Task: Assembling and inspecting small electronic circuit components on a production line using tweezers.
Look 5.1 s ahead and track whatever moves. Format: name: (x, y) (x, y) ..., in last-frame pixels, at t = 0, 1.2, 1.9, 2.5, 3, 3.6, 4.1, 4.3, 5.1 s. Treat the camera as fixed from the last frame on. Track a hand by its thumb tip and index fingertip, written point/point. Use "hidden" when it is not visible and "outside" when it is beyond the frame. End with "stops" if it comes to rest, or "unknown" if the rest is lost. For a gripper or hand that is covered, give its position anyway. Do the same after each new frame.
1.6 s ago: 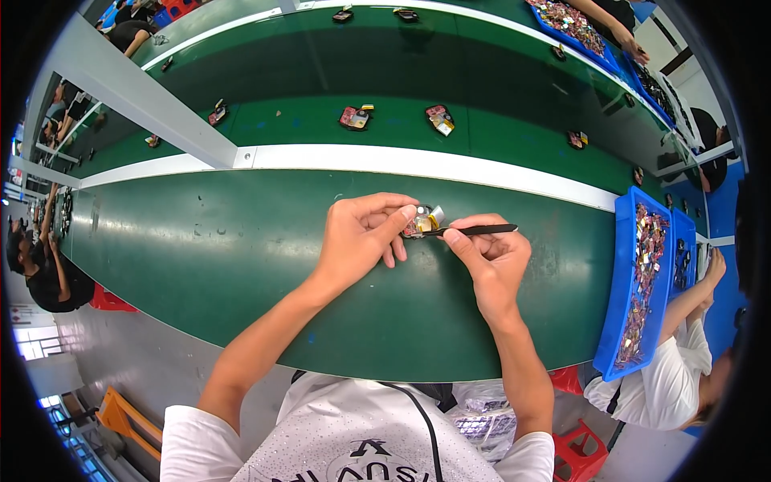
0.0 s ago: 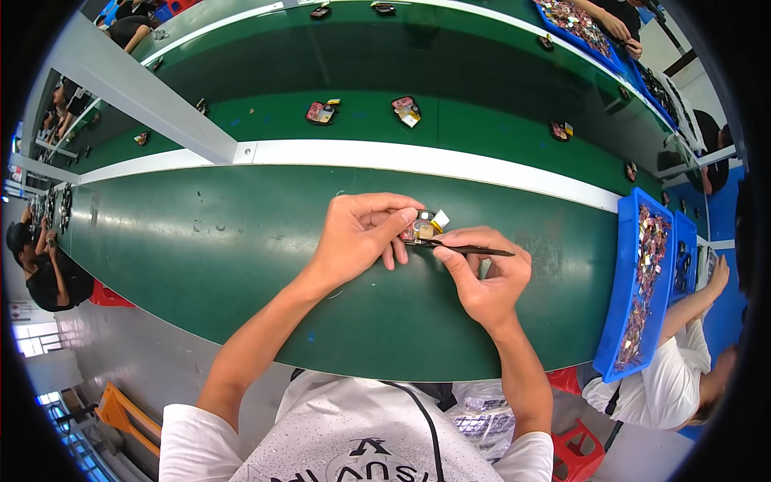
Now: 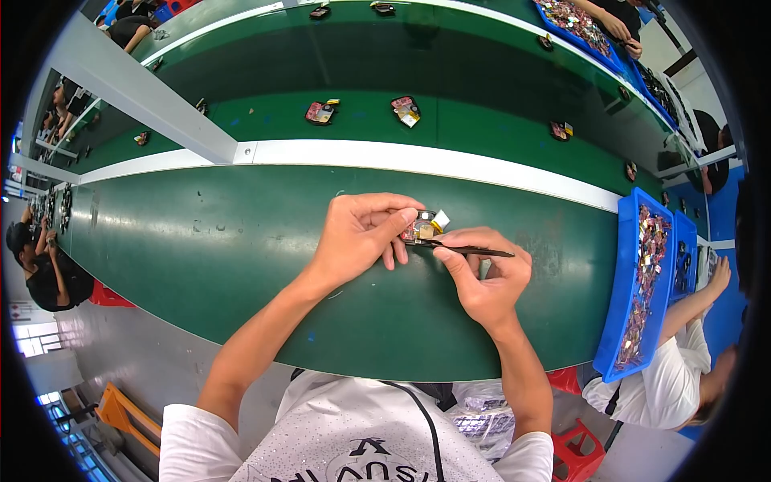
black tweezers: (467, 249) (461, 268) (487, 253) (475, 260) (483, 245) (480, 236) (472, 234) (474, 235) (468, 252)
small black circuit module: (424, 228) (432, 232) (436, 151) (278, 97) stops
small black circuit module: (406, 111) (406, 111) (406, 111) (346, 110) (362, 162) (425, 227) stops
left hand: (410, 212)/(421, 209) (417, 217)/(425, 214) (427, 145)/(423, 141) (343, 96)/(340, 89) (350, 149)/(349, 144) (410, 222)/(411, 213) (407, 223)/(408, 214) (408, 220)/(412, 210) (407, 220)/(422, 211)
right hand: (441, 247)/(448, 237) (438, 259)/(441, 258) (460, 243)/(470, 241) (455, 252)/(466, 249) (457, 244)/(468, 234) (452, 237)/(459, 231) (447, 235)/(453, 229) (446, 238)/(453, 231) (441, 247)/(446, 243)

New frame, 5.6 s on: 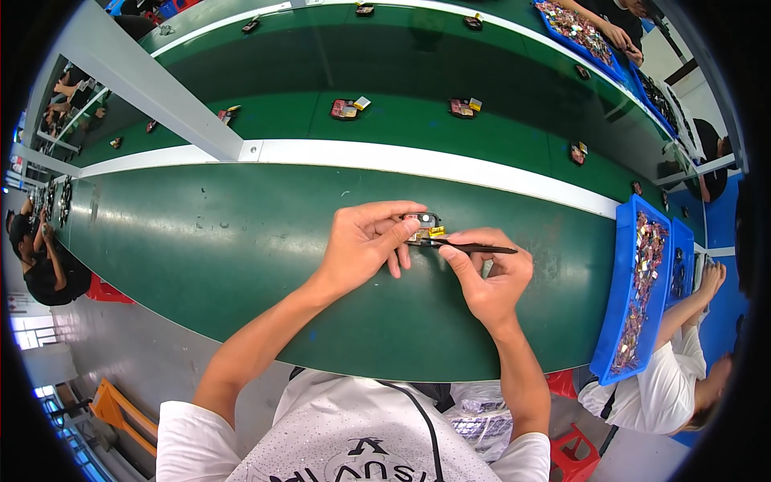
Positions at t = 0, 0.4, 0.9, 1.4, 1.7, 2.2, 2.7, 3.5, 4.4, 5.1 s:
black tweezers: (472, 247) (465, 258) (482, 254) (492, 258) (482, 263) (491, 239) (467, 239) (478, 231) (470, 232) (469, 251)
small black circuit module: (424, 229) (425, 230) (428, 192) (379, 136) (352, 107) stops
small black circuit module: (464, 107) (464, 107) (464, 107) (464, 107) (442, 89) (425, 215) (417, 227) (421, 224) (422, 227) (423, 235)
left hand: (413, 222)/(422, 209) (416, 224)/(424, 214) (416, 184)/(417, 177) (414, 77)/(413, 74) (423, 89)/(411, 84) (411, 203)/(409, 200) (410, 221)/(410, 214) (410, 223)/(413, 211) (413, 225)/(418, 212) (411, 218)/(426, 219)
right hand: (446, 244)/(454, 237) (440, 253)/(445, 250) (458, 249)/(467, 246) (469, 252)/(480, 246) (457, 258)/(470, 253) (465, 243)/(473, 233) (448, 240)/(455, 231) (455, 232)/(459, 224) (451, 237)/(451, 230) (443, 248)/(449, 244)

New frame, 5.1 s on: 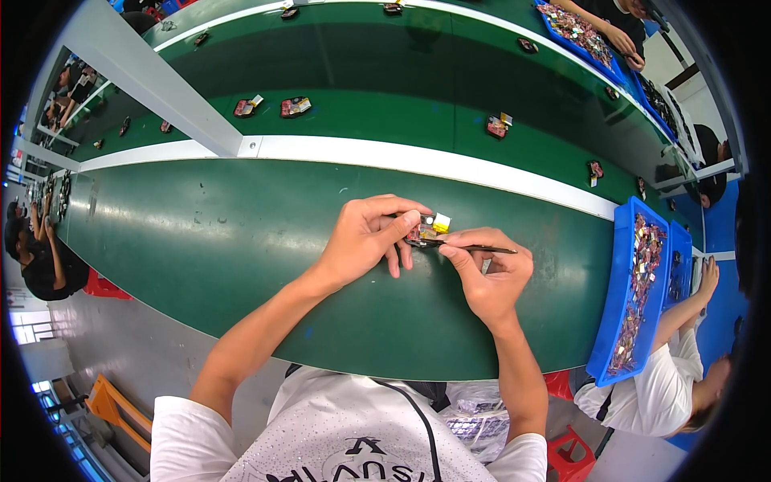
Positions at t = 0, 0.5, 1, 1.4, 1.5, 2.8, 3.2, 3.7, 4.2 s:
black tweezers: (472, 247) (469, 249) (465, 247) (461, 251) (462, 253) (489, 245) (474, 263) (494, 251) (485, 231)
small black circuit module: (428, 229) (425, 229) (424, 223) (426, 221) (427, 222) (365, 91) (232, 91) stops
small black circuit module: (499, 125) (499, 125) (499, 125) (499, 125) (499, 125) (499, 125) (449, 109) (454, 147) (427, 211)
left hand: (414, 213)/(429, 215) (413, 214)/(425, 213) (411, 210)/(424, 208) (413, 209)/(424, 208) (414, 209)/(425, 208) (351, 88)/(345, 85) (425, 103)/(403, 115) (411, 141)/(404, 147) (407, 199)/(410, 195)
right hand: (446, 244)/(452, 240) (443, 244)/(448, 242) (440, 244)/(447, 238) (437, 247)/(444, 241) (438, 247)/(444, 242) (474, 240)/(484, 237) (457, 255)/(466, 252) (474, 247)/(485, 240) (461, 231)/(468, 226)

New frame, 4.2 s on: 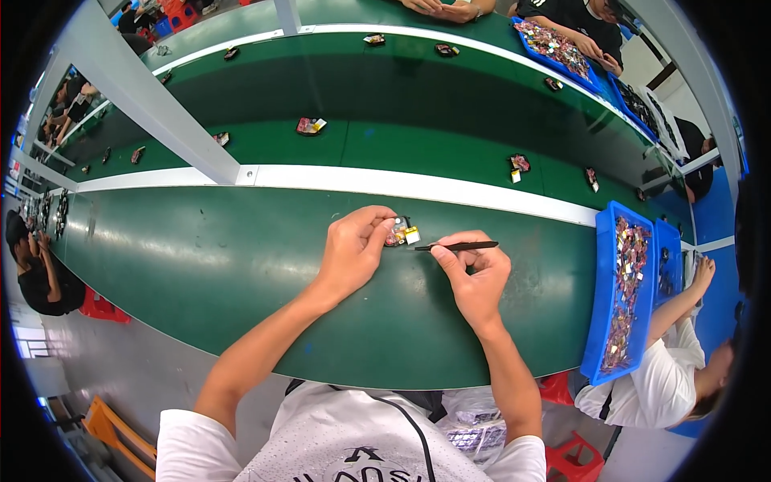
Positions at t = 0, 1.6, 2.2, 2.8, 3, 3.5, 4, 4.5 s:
black tweezers: (458, 246) (452, 243) (448, 243) (444, 247) (444, 245) (450, 249) (443, 260) (444, 259)
left hand: (389, 222)/(392, 217) (395, 234)/(404, 226) (391, 232)/(399, 225) (387, 234)/(392, 219) (387, 236)/(393, 223) (391, 231)/(402, 229) stops
right hand: (437, 247)/(443, 242) (431, 246)/(435, 239) (428, 247)/(431, 240) (422, 249)/(428, 242) (422, 248)/(427, 240) (425, 251)/(431, 245) (420, 256)/(424, 252) (420, 254)/(426, 251)

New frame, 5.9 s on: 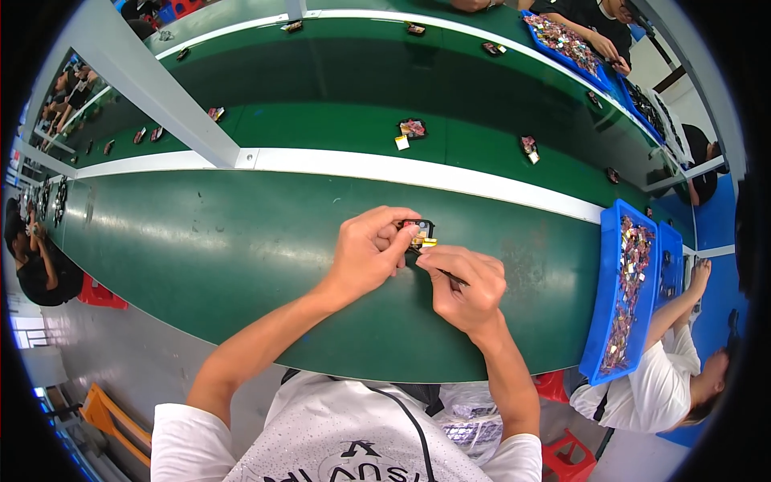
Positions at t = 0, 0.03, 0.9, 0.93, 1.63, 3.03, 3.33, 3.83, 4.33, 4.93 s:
black tweezers: (446, 272) (447, 272) (482, 270) (482, 270) (484, 266) (472, 234) (470, 234) (475, 236) (463, 253) (463, 254)
small black circuit module: (419, 236) (421, 236) hidden hidden (239, 105) stops
small black circuit module: (411, 130) (411, 130) (411, 130) (411, 130) (390, 144) (422, 230) stops
left hand: (412, 230)/(418, 221) (413, 230)/(417, 221) (350, 84)/(347, 69) (366, 90)/(364, 76) (389, 126)/(387, 126) (408, 220)/(407, 213) (409, 222)/(409, 215) (409, 218)/(418, 214) stops
right hand: (430, 259)/(430, 259) (430, 260)/(430, 260) (465, 263)/(474, 261) (465, 263)/(474, 261) (463, 262)/(473, 257) (450, 236)/(453, 228) (450, 237)/(451, 232) (450, 240)/(453, 232) (436, 247)/(444, 242) (438, 247)/(446, 243)

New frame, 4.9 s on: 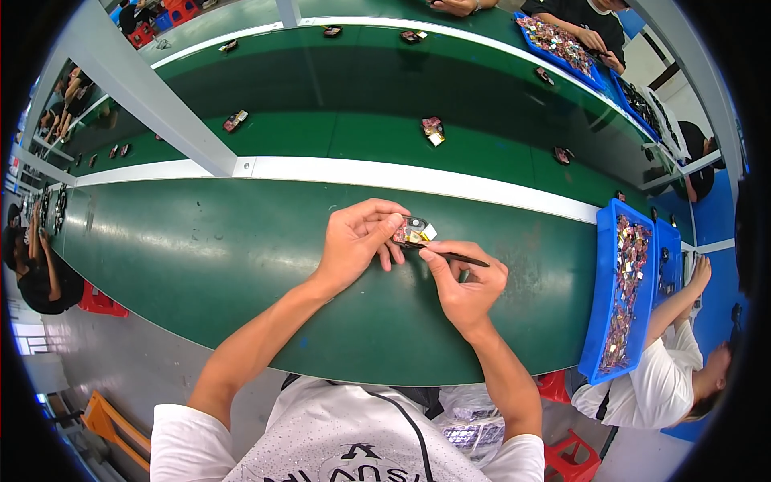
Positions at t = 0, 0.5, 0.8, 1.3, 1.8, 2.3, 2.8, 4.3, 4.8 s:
black tweezers: (452, 255) (456, 250) (450, 256) (444, 273) (450, 264) (458, 269) (460, 272) (459, 238) (464, 244)
small black circuit module: (413, 233) (413, 231) (415, 232) (421, 235) (419, 221) (336, 165) (262, 119) stops
small black circuit module: (432, 130) (432, 130) (432, 130) (432, 130) (432, 130) (432, 130) (394, 141) (413, 235) (417, 240)
left hand: (397, 216)/(406, 216) (399, 220)/(407, 214) (400, 221)/(408, 214) (409, 227)/(412, 217) (401, 206)/(401, 198) (348, 93)/(347, 89) (372, 126)/(368, 125) (408, 220)/(400, 220) (408, 217)/(420, 221)
right hand: (427, 249)/(434, 245) (430, 246)/(437, 240) (426, 251)/(433, 246) (424, 257)/(426, 259) (437, 257)/(440, 255) (445, 263)/(452, 260) (444, 266)/(453, 263) (437, 238)/(441, 232) (438, 242)/(442, 239)

